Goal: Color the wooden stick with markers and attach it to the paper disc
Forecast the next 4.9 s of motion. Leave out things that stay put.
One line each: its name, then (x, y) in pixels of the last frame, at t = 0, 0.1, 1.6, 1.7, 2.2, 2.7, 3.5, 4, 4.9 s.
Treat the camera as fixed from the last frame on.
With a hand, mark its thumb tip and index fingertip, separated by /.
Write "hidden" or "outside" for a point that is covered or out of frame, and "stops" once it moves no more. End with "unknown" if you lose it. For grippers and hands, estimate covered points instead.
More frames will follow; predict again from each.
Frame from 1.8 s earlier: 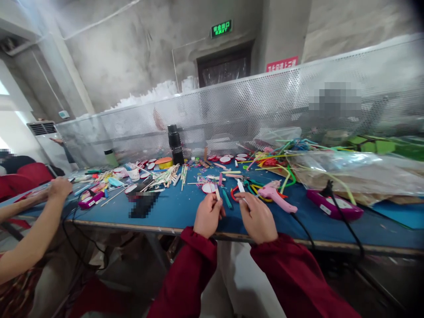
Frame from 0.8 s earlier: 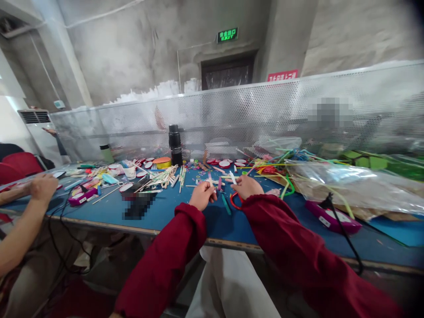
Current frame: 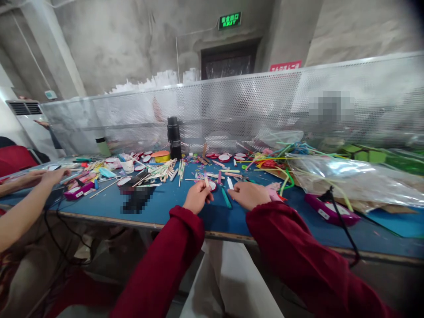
wooden stick: (207, 182) (206, 184) (218, 170) (220, 169) (220, 170) (214, 172) (214, 179) (229, 181) (235, 187)
white marker: (230, 184) (229, 190) (230, 196) stops
pink glue gun: (274, 191) (274, 191) (274, 191) (274, 191) (274, 191) (274, 191) (274, 195) (293, 186) (263, 202)
left hand: (212, 186)/(210, 190) (212, 188)/(209, 193) (205, 183)/(203, 183) (203, 180)/(202, 181) (204, 183)/(205, 183) (214, 177)/(214, 178) (220, 182)/(214, 187) (234, 187)/(230, 195) (238, 196)/(235, 202)
right hand: (229, 189)/(235, 196) (229, 195)/(235, 202) (220, 172)/(219, 176) (221, 172)/(220, 175) (221, 173)/(221, 174) (215, 177)/(218, 176) (277, 205)/(285, 201) (291, 197)/(296, 186) (259, 211)/(257, 217)

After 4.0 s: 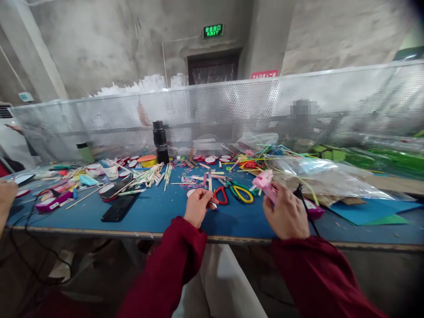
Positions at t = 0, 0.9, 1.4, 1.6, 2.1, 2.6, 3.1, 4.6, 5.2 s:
wooden stick: (210, 183) (216, 188) (214, 188) (214, 188) (215, 187) (216, 191) (217, 194) stops
pink glue gun: (266, 185) (239, 202) (235, 205) (239, 204) (237, 205) (237, 209) (239, 219) (246, 219) (251, 218)
left hand: (215, 189)/(211, 197) (218, 197)/(216, 203) (219, 195)/(215, 203) (219, 195)/(215, 204) (220, 194)/(215, 203) (220, 196)/(215, 205) (221, 196)/(216, 208) (222, 200)/(216, 210) (219, 202)/(215, 211)
right hand: (266, 196)/(270, 185) (236, 211)/(236, 217) (231, 214)/(230, 210) (234, 213)/(234, 210) (235, 215)/(236, 208) (240, 218)/(236, 210) (243, 228)/(237, 215) (248, 223)/(242, 215) (251, 220)/(245, 215)

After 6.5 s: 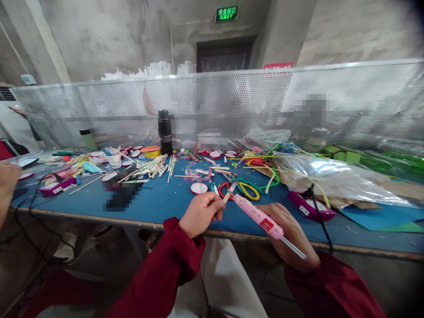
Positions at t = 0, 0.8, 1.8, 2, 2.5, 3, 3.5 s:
wooden stick: (229, 193) (229, 194) (217, 187) (216, 185) (229, 192) (229, 190) (231, 186)
pink glue gun: (258, 217) (257, 219) (259, 192) (260, 192) (264, 193) stops
left hand: (230, 201)/(223, 209) (227, 202)/(223, 210) (218, 194)/(214, 203) (217, 192)/(213, 202) (230, 204)/(224, 216) (222, 199)/(221, 212) (207, 195)/(198, 180)
right hand: (259, 220)/(251, 214) (259, 222)/(250, 215) (271, 197)/(263, 189) (270, 198)/(265, 190) (227, 203)/(223, 203) (228, 199)/(227, 203) (229, 195)/(228, 197)

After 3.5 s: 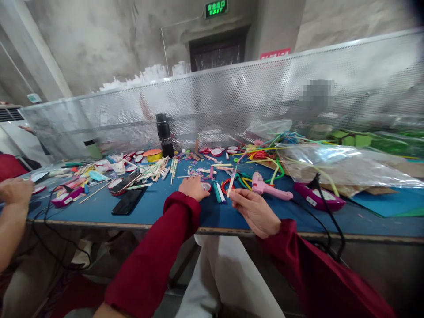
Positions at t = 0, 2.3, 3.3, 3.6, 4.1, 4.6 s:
wooden stick: (231, 183) (217, 191) (216, 190) (211, 189) (212, 191) (215, 193)
white paper disc with red rim: (205, 187) (218, 211) (217, 212) (213, 210) (214, 210) (216, 211)
left hand: (210, 194)/(200, 180) (210, 197)/(206, 206) (208, 198)/(205, 208) (204, 197)/(202, 205) (204, 200)/(204, 206) (214, 207)/(209, 200)
right hand: (229, 192)/(229, 195) (217, 215)/(215, 210) unknown

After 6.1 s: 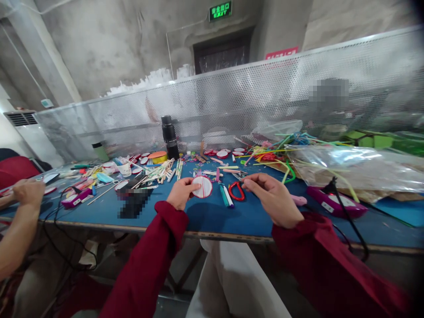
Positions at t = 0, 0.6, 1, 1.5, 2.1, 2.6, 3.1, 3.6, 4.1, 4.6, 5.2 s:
wooden stick: (200, 177) (212, 188) (209, 185) (206, 186) (213, 193) (213, 193) (211, 196) (211, 196) (211, 196) hidden hidden
white paper disc with red rim: (201, 186) (210, 195) (208, 190) (209, 192) (211, 199) (210, 199) (208, 201) (208, 201) (208, 201) (208, 201) hidden
pink glue gun: (298, 200) (298, 200) (298, 200) (298, 200) (298, 200) (298, 200) (298, 200) (277, 194) (275, 195) (289, 186) (276, 194)
green-handled pliers: (247, 178) (247, 178) (247, 178) (247, 178) (247, 178) (247, 178) (247, 178) (247, 178) (247, 169) (246, 160) (228, 164)
left hand: (206, 185)/(201, 183) (213, 195)/(210, 192) (212, 189)/(209, 189) (212, 191)/(207, 190) (209, 200)/(209, 191) (206, 196)/(208, 193) (205, 188)/(203, 189) (232, 178)/(230, 181) (258, 187)/(246, 178) (238, 167)/(233, 163) (219, 171)/(215, 165)
right hand: (242, 178)/(243, 183) (231, 174)/(232, 180) (232, 177)/(232, 182) (231, 182)/(230, 187) (246, 182)/(245, 183) (253, 191)/(253, 193) (263, 193)/(263, 194) (282, 185)/(282, 187) (288, 196)/(291, 196) (299, 187)/(307, 194) (285, 194)/(290, 200)

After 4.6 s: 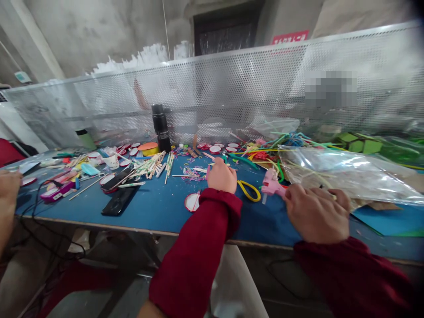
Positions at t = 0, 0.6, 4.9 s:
pink glue gun: (276, 186) (261, 193) (251, 196)
green-handled pliers: (237, 160) (216, 164) (188, 174)
yellow-handled scissors: (248, 190) (248, 190) (234, 150)
left hand: (228, 168)/(223, 163) (207, 173)/(204, 166) (181, 191)/(179, 181)
right hand: (285, 193)/(291, 199) (270, 198)/(274, 203) (222, 150)/(222, 155)

